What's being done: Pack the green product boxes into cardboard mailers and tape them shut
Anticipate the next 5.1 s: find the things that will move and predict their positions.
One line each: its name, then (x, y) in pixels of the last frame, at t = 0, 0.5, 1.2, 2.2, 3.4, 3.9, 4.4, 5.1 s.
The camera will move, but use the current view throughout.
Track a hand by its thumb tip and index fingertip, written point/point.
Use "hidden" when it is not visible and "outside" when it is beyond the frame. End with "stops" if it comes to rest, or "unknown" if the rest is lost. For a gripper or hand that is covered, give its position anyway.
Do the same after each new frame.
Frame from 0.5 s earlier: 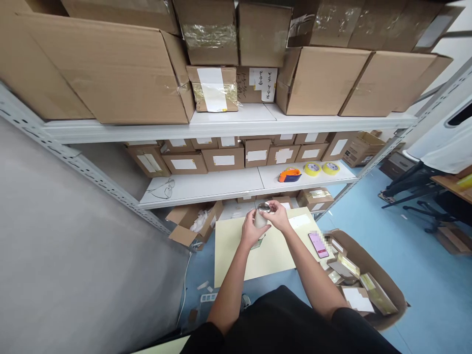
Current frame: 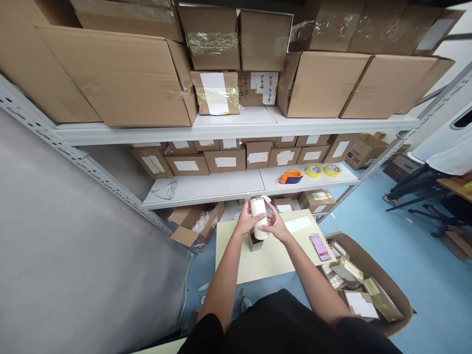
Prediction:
white tumbler with metal lid: (260, 217) (262, 213) (264, 213) (259, 219) (255, 229) (254, 233) (256, 236) hidden
left hand: (264, 213)/(255, 197) (263, 207)/(247, 190) (267, 210)/(249, 190) (261, 211)/(245, 194) (258, 228)/(254, 214) (258, 238)/(256, 226) (252, 231)/(250, 229) (255, 239)/(253, 234)
right hand: (259, 227)/(266, 202) (261, 228)/(267, 201) (263, 228)/(274, 201) (258, 230)/(271, 205) (265, 233)/(265, 235) (261, 234)/(263, 238) (262, 237)/(262, 235) (261, 244)/(259, 237)

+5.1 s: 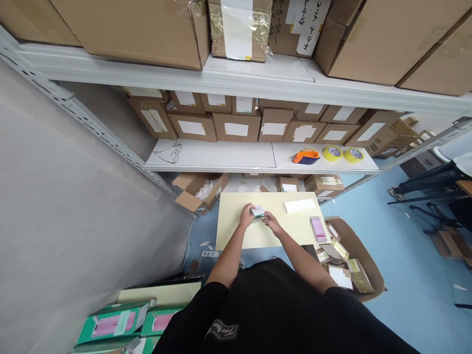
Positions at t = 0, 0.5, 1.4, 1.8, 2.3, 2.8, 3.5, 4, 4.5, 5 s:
green product box with white top: (258, 214) (258, 214) (234, 200) stops
orange and blue tape dispenser: (306, 156) (306, 156) (306, 156) (306, 156) (306, 156) (298, 157) (283, 203) (297, 227) stops
left hand: (257, 214)/(256, 209) (257, 218)/(257, 211) (230, 199)/(227, 194) (240, 195)/(236, 187) (283, 180)/(283, 171) (270, 192)/(267, 191) (248, 209)/(248, 208) (263, 228)/(263, 226) (273, 244)/(270, 234) (239, 302)/(231, 290)
right hand: (262, 220)/(261, 213) (263, 213)/(264, 214) (234, 198)/(236, 198) (260, 200)/(261, 196) (309, 174)/(309, 166) (301, 162)/(300, 158) (286, 208)/(286, 205) (299, 231)/(299, 230) (295, 217)/(290, 208) (260, 249)/(252, 237)

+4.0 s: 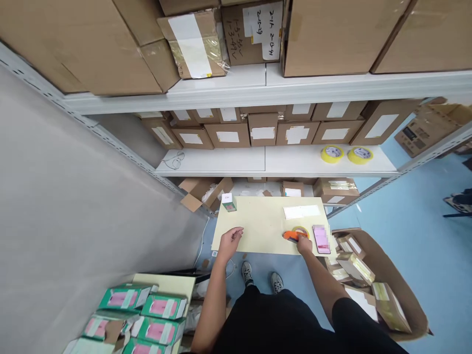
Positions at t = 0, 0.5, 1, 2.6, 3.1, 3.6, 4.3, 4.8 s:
left hand: (241, 232)/(243, 230) (247, 248)/(247, 239) (204, 300)/(200, 287) outside outside unknown
right hand: (294, 239)/(295, 238) (280, 223)/(279, 214) (234, 252)/(232, 240) outside outside outside outside outside/(190, 331)

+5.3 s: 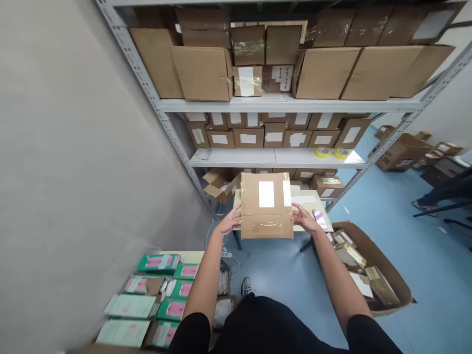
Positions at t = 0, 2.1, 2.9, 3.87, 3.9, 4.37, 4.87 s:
left hand: (243, 222)/(242, 204) (262, 187)/(260, 182) (264, 198)/(260, 194) (262, 203)/(260, 199) (262, 202)/(260, 198) (259, 200)/(258, 194) (260, 199)/(259, 194)
right hand: (292, 220)/(290, 204) (282, 203)/(284, 196) (281, 204)/(281, 200) (280, 200)/(282, 199) (280, 200)/(282, 199) (280, 202)/(282, 205) (281, 202)/(282, 204)

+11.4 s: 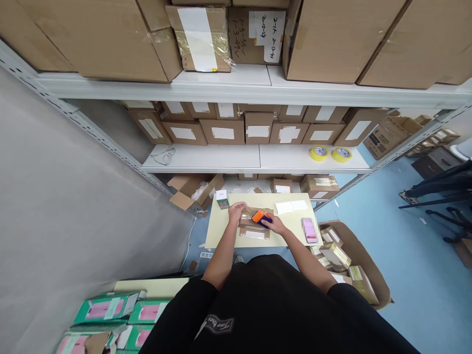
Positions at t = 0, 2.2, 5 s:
orange and blue tape dispenser: (262, 218) (258, 215) (295, 229)
brown cardboard mailer with white labels: (254, 224) (256, 223) (257, 211)
left hand: (247, 205)/(245, 203) (247, 210)/(245, 209) (245, 219)/(240, 207)
right hand: (262, 221)/(262, 216) (257, 214)/(267, 215) (274, 216)/(276, 206)

